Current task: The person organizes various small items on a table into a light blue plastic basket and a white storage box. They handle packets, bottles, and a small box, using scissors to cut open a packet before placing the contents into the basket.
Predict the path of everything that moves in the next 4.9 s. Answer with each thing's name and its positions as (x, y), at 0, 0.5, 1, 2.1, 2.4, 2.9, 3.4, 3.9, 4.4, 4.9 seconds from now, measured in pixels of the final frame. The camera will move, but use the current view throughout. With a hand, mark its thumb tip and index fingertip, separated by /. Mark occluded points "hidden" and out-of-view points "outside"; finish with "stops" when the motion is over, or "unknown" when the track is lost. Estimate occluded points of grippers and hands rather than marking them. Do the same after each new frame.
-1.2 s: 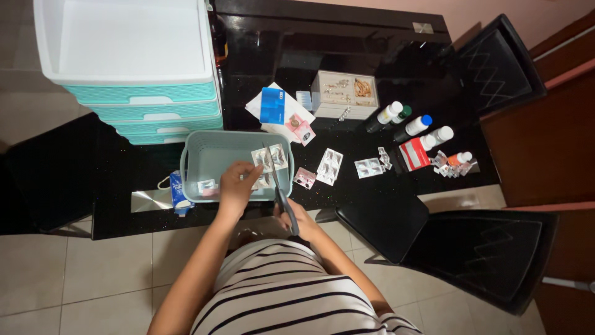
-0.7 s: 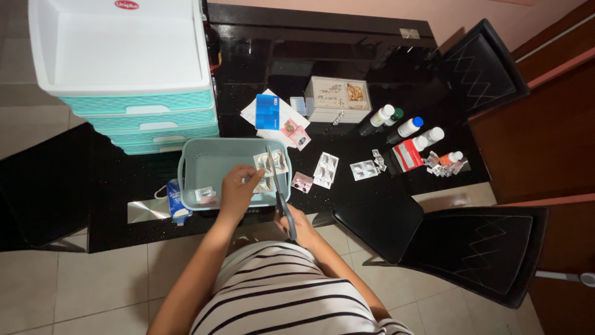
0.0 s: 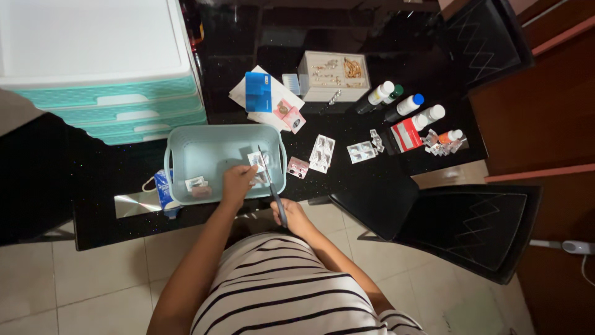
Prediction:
gray-handled scissors: (274, 191) (285, 190) (286, 194) (276, 190) (274, 177) (277, 177) (275, 178) (268, 189) (326, 176) (372, 173)
small silver blister pack: (258, 162) (253, 158) (215, 156) hidden hidden hidden hidden (199, 160) stops
small silver blister pack: (261, 180) (261, 180) (261, 180) (249, 134) (256, 138) (264, 142) (262, 140) (242, 161) (277, 153) (273, 159)
left hand: (256, 167)/(256, 173) (251, 163)/(250, 165) (228, 165)/(224, 159) (242, 141)/(230, 117) (250, 143)/(243, 131) (258, 145)/(252, 133) (257, 145)/(252, 132) (241, 163)/(236, 156) (273, 160)/(273, 153) (316, 169)/(318, 152)
right hand: (274, 204)/(276, 214) (283, 200)/(283, 210) (286, 204)/(286, 217) (277, 210)/(280, 208) (281, 202)/(275, 202) (283, 201)/(277, 201) (277, 199)/(282, 205) (273, 205)/(276, 212) (324, 190)/(324, 202) (372, 189)/(370, 195)

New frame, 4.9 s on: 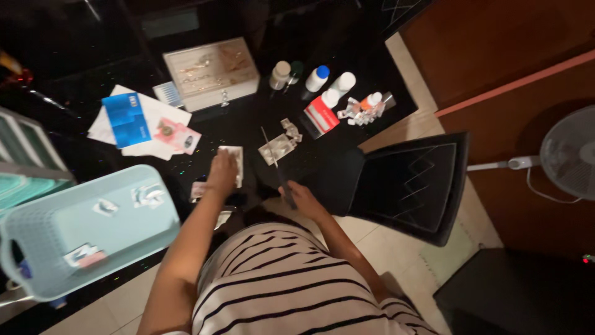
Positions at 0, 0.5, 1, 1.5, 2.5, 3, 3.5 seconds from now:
gray-handled scissors: (279, 170) (279, 164) (193, 195) (119, 245) (88, 265) (92, 265) (115, 263)
large silver blister pack: (232, 163) (216, 141) (136, 175) (60, 231) (42, 241) (45, 243) (53, 232)
left hand: (232, 173)/(229, 154) (215, 149)/(212, 144) (127, 184)/(128, 175) (54, 242)/(55, 233) (34, 249)/(41, 239) (49, 243)/(55, 232) (52, 246)/(40, 224)
right hand: (282, 188)/(283, 194) (289, 184)/(289, 189) (214, 215)/(213, 212) (138, 266)/(148, 258) (100, 289)/(114, 284) (103, 286)/(118, 285) (132, 283)/(139, 282)

